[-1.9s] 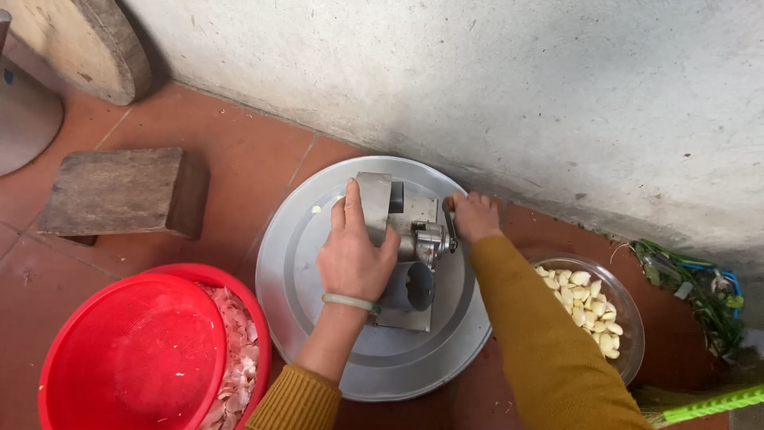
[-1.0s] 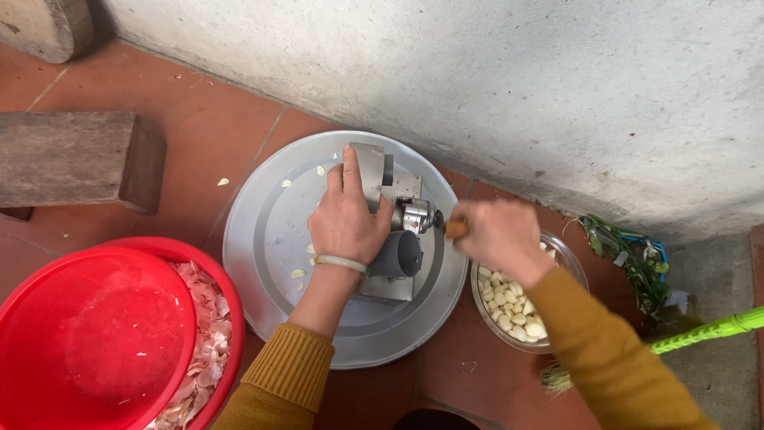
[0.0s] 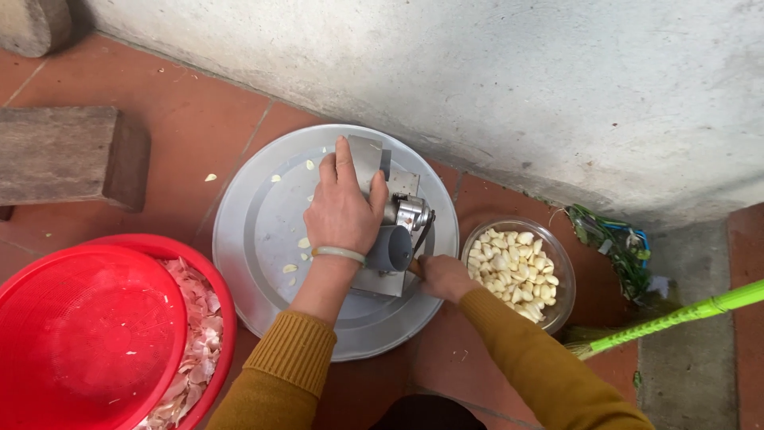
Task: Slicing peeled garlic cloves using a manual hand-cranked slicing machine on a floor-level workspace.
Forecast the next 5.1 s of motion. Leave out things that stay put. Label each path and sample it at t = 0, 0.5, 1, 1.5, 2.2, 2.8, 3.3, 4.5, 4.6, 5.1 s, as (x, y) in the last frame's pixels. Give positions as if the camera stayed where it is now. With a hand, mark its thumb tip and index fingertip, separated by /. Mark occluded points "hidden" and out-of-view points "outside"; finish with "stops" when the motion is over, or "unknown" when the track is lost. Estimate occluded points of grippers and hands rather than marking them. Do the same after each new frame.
slicer crank with wooden handle: (421, 268) (467, 184) (428, 235) (465, 192) (432, 258) (464, 146) (425, 243) (495, 187) stops
right hand: (425, 282)/(426, 269) (468, 199)/(462, 182) (432, 245)/(431, 245) (475, 201)/(469, 182) (424, 285)/(434, 253) (470, 155)/(469, 135) (423, 266)/(428, 246) (485, 267)/(519, 250) (482, 268)/(513, 254) (504, 267)/(514, 257)

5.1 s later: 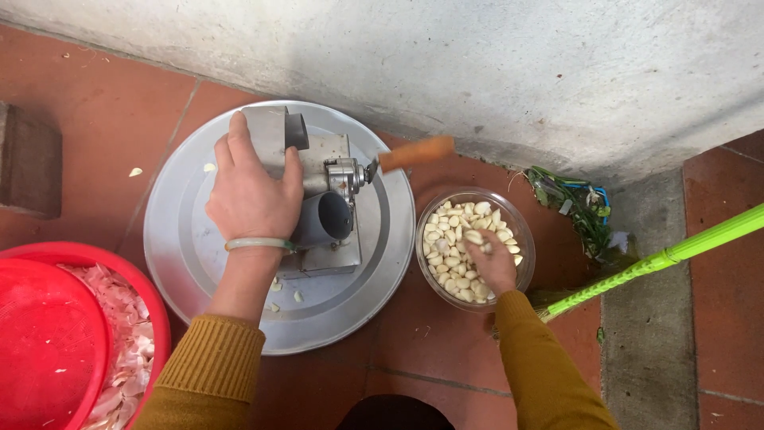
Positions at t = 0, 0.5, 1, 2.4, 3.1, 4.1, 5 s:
slicer crank with wooden handle: (415, 153) (415, 153) (415, 153) (415, 153) (415, 153) (397, 222) (397, 148)
handful of peeled garlic cloves: (480, 241) (500, 260) (372, 210) (326, 219) hidden (302, 238) (302, 238)
left hand: (291, 156)/(237, 117) (290, 154)/(237, 117) (290, 157)/(234, 117) (292, 158)/(235, 119) (293, 160)/(234, 118) (297, 171)/(248, 119) (293, 169)/(253, 115)
right hand: (459, 244)/(469, 233) (523, 240)/(515, 244) (396, 159)/(376, 148) (352, 187)/(344, 199) (338, 231)/(312, 161) (399, 230)/(382, 203) (393, 162)/(384, 153)

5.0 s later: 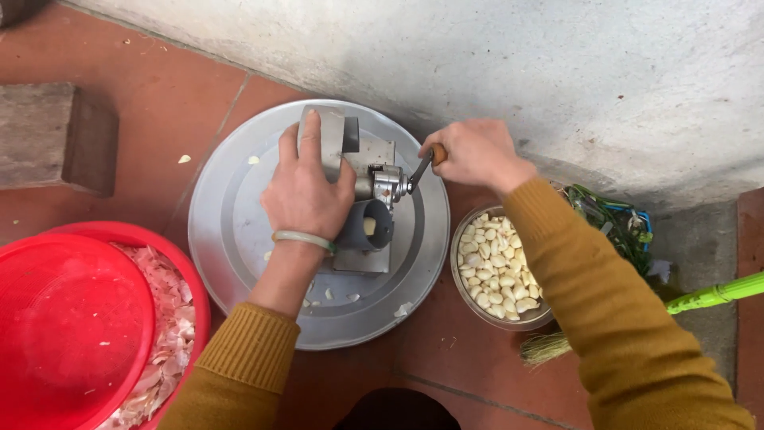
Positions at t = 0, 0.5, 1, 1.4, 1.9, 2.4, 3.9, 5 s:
slicer crank with wooden handle: (443, 153) (449, 188) (448, 217) (459, 153) (424, 221) (434, 207) (416, 142) (423, 215)
left hand: (344, 166)/(312, 111) (353, 175)/(330, 120) (357, 177)/(338, 122) (359, 179)/(341, 123) (354, 170)/(328, 117) (347, 171)/(316, 119) stops
right hand: (437, 167)/(429, 156) (451, 192)/(447, 186) (448, 221)/(446, 217) (452, 175)/(445, 167) (412, 218)/(410, 217) (441, 223)/(441, 213) (422, 153)/(419, 147) (412, 226)/(408, 210)

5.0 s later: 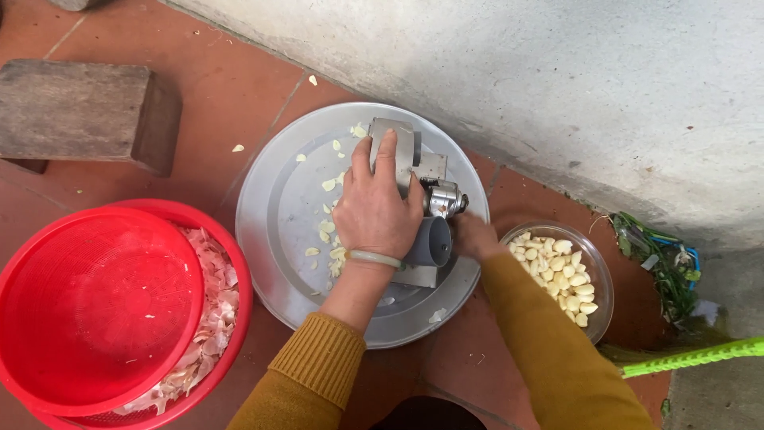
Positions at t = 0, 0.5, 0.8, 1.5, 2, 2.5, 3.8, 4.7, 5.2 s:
slicer crank with wooden handle: (466, 229) (518, 184) (472, 155) (503, 144) (461, 243) (508, 181) (494, 141) stops
handful of peeled garlic cloves: hidden hidden hidden hidden hidden hidden (567, 271) (469, 224) (469, 230)
right hand: (451, 238)/(447, 221) (516, 191)/(503, 171) (467, 181)/(467, 142) (498, 159)/(492, 129) (451, 256)/(455, 243) (504, 188)/(500, 160) (546, 263)/(554, 257) (450, 194)/(449, 197) (490, 193)/(480, 201)

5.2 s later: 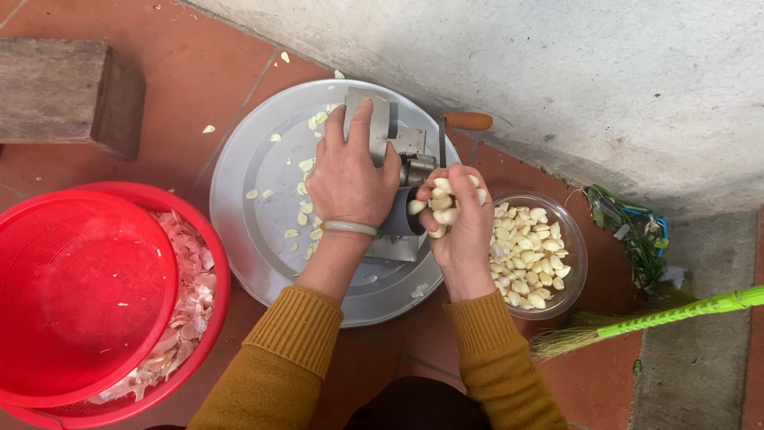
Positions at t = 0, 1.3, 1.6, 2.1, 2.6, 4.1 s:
slicer crank with wooden handle: (467, 121) (467, 121) (467, 121) (467, 121) (467, 121) (433, 237)
handful of peeled garlic cloves: hidden hidden (512, 254) (516, 244) (419, 208) (402, 223)
right hand: (461, 165)/(451, 174) (482, 259)/(501, 246) (485, 254)/(507, 242) (539, 212)/(526, 217) (469, 188)/(414, 170) (420, 246)/(426, 229)

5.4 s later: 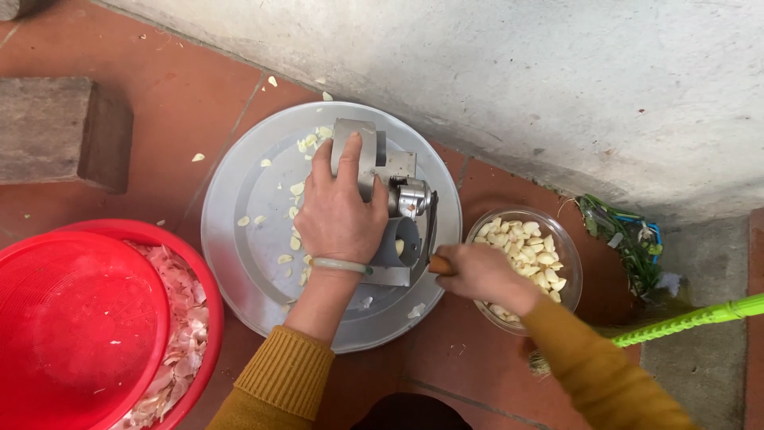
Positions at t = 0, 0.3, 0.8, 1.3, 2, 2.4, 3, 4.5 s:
slicer crank with wooden handle: (446, 265) (471, 175) (437, 150) (427, 247) (449, 136) (434, 256) (444, 136) (451, 269)
right hand: (443, 281)/(442, 266) (482, 182)/(471, 165) (438, 166)/(440, 155) (420, 262)/(427, 245) (444, 146)/(449, 124) (428, 274)/(430, 258) (443, 153)/(448, 125) (453, 290)/(460, 271)

